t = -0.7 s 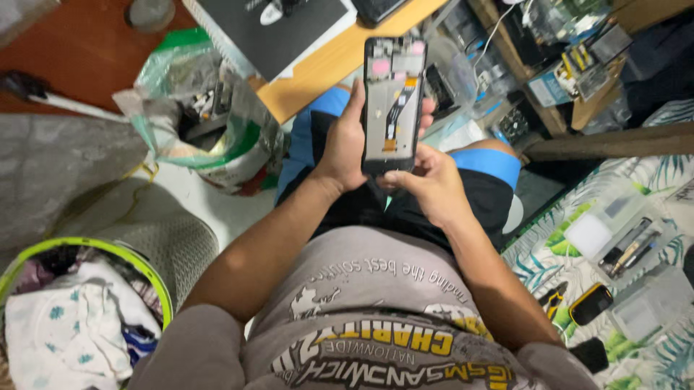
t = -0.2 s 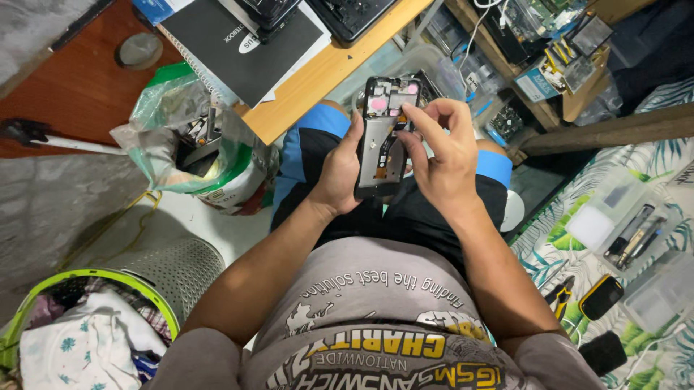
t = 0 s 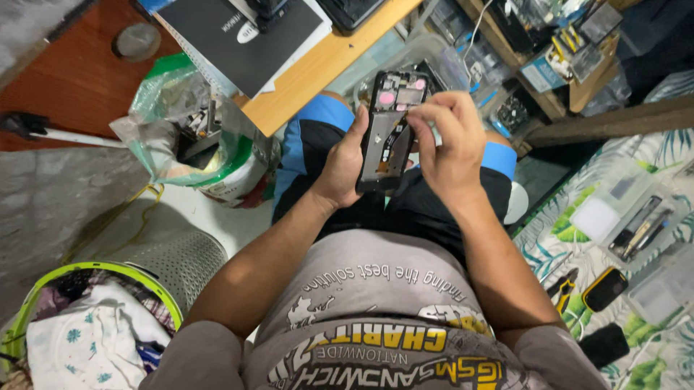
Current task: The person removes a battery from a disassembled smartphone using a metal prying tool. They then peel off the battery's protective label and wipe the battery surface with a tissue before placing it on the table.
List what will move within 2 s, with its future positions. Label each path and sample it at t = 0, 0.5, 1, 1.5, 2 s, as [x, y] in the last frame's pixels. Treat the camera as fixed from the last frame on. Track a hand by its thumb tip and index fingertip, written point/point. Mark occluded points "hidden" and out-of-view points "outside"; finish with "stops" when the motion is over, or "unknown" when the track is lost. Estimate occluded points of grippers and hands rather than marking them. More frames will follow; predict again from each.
disassembled black smartphone: [391, 131] [360, 95] [381, 103] [377, 165] [402, 185]
left hand: [359, 109]/[407, 116] [322, 71]/[380, 74] [361, 108]/[374, 69] [396, 208]/[423, 169] [393, 212]/[403, 183]
right hand: [414, 119]/[417, 111] [394, 204]/[395, 197] [375, 182]/[422, 120] [405, 206]/[423, 135] [404, 209]/[427, 150]

